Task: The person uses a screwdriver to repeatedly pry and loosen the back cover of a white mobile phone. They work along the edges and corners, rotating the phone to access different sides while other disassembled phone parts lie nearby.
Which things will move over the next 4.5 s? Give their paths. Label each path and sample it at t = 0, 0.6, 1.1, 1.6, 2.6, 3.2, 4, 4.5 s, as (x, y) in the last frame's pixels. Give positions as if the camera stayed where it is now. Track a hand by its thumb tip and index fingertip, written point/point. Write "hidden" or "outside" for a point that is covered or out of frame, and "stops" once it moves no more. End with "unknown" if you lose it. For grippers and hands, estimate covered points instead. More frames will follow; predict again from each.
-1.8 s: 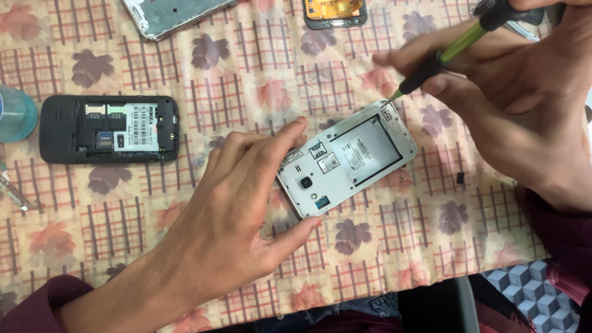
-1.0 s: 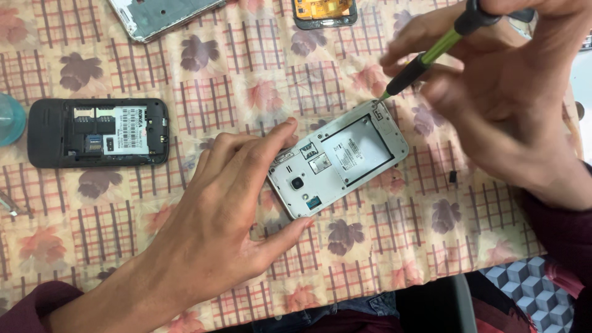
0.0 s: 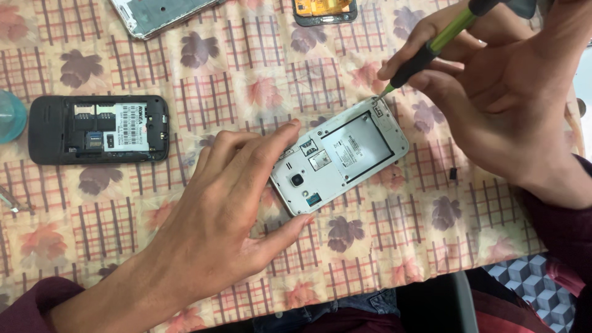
white mobile phone: (338, 156) (338, 156) (338, 158) (339, 155) (340, 157) (338, 157) (311, 149) (310, 130)
green and black screwdriver: (438, 44) (438, 54) (436, 47) (432, 43) (441, 47) (450, 39) (501, 6) (506, 8)
left hand: (307, 233)/(289, 136) (309, 231)/(290, 132) (307, 233)/(290, 135) (307, 232)/(291, 133) (309, 233)/(294, 135) (307, 234)/(291, 137) (271, 155)/(281, 137) (266, 158)/(278, 147)
right hand: (425, 78)/outside (406, 86)/(465, 3) (412, 84)/(480, 0) (414, 86)/(441, 21) (429, 82)/outside (430, 73)/outside (506, 30)/(470, 54) (504, 48)/(482, 45)

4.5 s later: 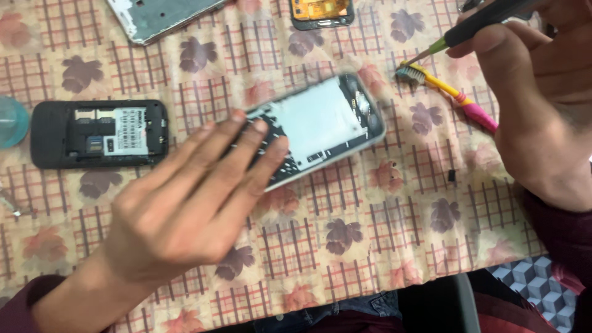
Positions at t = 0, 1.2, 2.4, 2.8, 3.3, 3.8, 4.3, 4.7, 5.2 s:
white mobile phone: (305, 133) (280, 104) (306, 151) (306, 152) (304, 153) (305, 161) (312, 145) (300, 159) (288, 156)
green and black screwdriver: (500, 11) (487, 18) (443, 43) (440, 44) (433, 23) (420, 26) (458, 27) (458, 29) (449, 33)
left hand: (262, 161)/(274, 150) (237, 162)/(241, 107) (285, 212)/(279, 125) (282, 209)/(279, 121) (279, 207)/(275, 118) (277, 211)/(280, 128) (263, 170)/(271, 137) (284, 195)/(296, 183) (269, 180)/(278, 168)
right hand: (499, 51)/(477, 48) (456, 72)/(477, 39) (430, 79)/(584, 10) (430, 79)/(561, 6) (428, 52)/outside (421, 57)/outside (474, 44)/(463, 47) (477, 45)/(466, 46) (472, 42)/(450, 32)

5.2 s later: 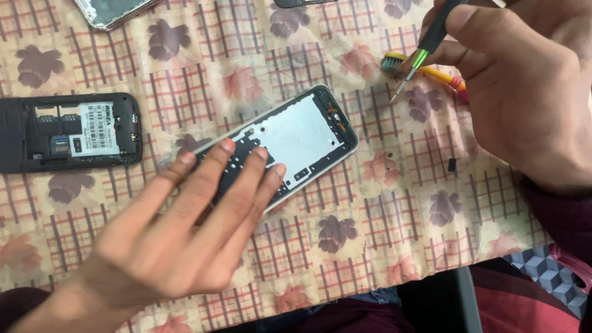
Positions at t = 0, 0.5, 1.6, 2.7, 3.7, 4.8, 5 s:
white mobile phone: (276, 154) (268, 125) (308, 160) (302, 156) (296, 152) (293, 160) (296, 157)
green and black screwdriver: (448, 11) (472, 15) (407, 102) (390, 78) (395, 81) (362, 84) (361, 109)
left hand: (256, 181)/(265, 167) (233, 168)/(231, 118) (279, 214)/(280, 157) (271, 207)/(283, 161) (268, 208)/(264, 141) (265, 204)/(262, 140) (261, 206)/(258, 136)
right hand: (473, 21)/(449, 10) (478, 38)/(450, 45) (364, 138)/(388, 95) (353, 135)/(370, 87) (361, 116)/(377, 84) (367, 98)/(370, 81) (377, 109)/(384, 91)

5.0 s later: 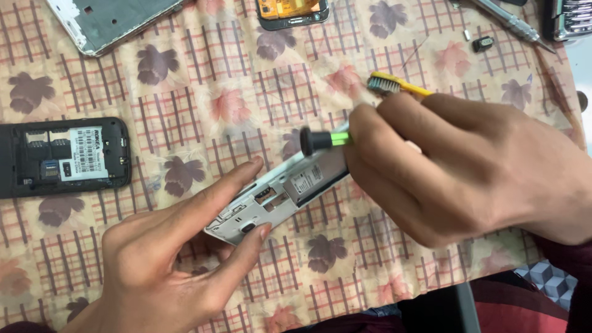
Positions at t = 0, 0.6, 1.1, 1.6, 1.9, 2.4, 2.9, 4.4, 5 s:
white mobile phone: (285, 185) (279, 185) (284, 185) (280, 196) (283, 198) (273, 186) (285, 201) (266, 178) (287, 202)
green and black screwdriver: (346, 139) (378, 117) (387, 109) (364, 127) (354, 117) (388, 110) (375, 123) (443, 73) (413, 93)
left hand: (252, 232)/(247, 166) (250, 234)/(246, 161) (258, 236)/(256, 172) (253, 240)/(258, 180) (254, 242)/(256, 182) (245, 234)/(243, 175) (260, 236)/(259, 204) (245, 231)/(240, 161) (277, 268)/(256, 185)
right hand: (361, 139)/(368, 122) (356, 158)/(356, 127) (358, 141)/(362, 118) (351, 147)/(363, 130) (355, 136)/(363, 126) (363, 145)/(362, 123) (339, 155)/(358, 131) (421, 89)/(410, 72) (393, 109)/(389, 94)

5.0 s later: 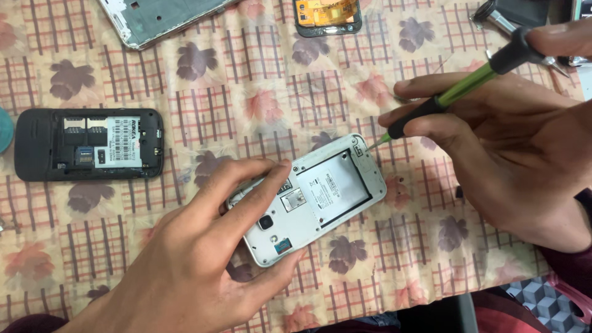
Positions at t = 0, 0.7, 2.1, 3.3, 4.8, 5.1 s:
white mobile phone: (308, 200) (307, 199) (306, 204) (281, 177) (300, 183) (237, 134)
green and black screwdriver: (446, 98) (446, 95) (427, 90) (534, 48) (514, 52) (404, 99)
left hand: (295, 265)/(279, 182) (294, 265)/(282, 180) (293, 268)/(281, 185) (266, 262)/(297, 253) (253, 250)/(258, 215) (205, 177)/(176, 109)
right hand: (425, 113)/(422, 97) (422, 112)/(424, 88) (406, 125)/(498, 30) (500, 82)/(501, 58) (481, 87)/(484, 62) (412, 135)/(391, 116)

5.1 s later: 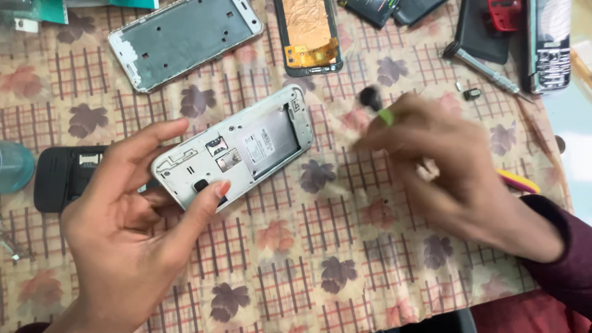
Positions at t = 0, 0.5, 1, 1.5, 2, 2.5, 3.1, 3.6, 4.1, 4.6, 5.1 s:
white mobile phone: (236, 151) (250, 154) (243, 155) (246, 156) (253, 159) (260, 168) (319, 222) (323, 229) stops
green and black screwdriver: (386, 117) (348, 151) (415, 122) (399, 125) (399, 126) (427, 115) (394, 110) (386, 118) (387, 116) (385, 118) (386, 112)
left hand: (208, 189)/(183, 129) (231, 195)/(219, 136) (246, 205)/(218, 130) (250, 202)/(229, 138) (252, 206)/(234, 140) (255, 220)/(229, 143) (297, 280)/(289, 194) (302, 288)/(296, 212) stops
right hand: (396, 148)/(375, 132) (339, 183)/(336, 163) (390, 151)/(387, 111) (387, 141)/(454, 80) (387, 143)/(449, 80) (397, 140)/(501, 51) (383, 135)/(452, 42) (374, 144)/(436, 72) (371, 145)/(439, 71) (372, 145)/(436, 73) (374, 132)/(431, 57)

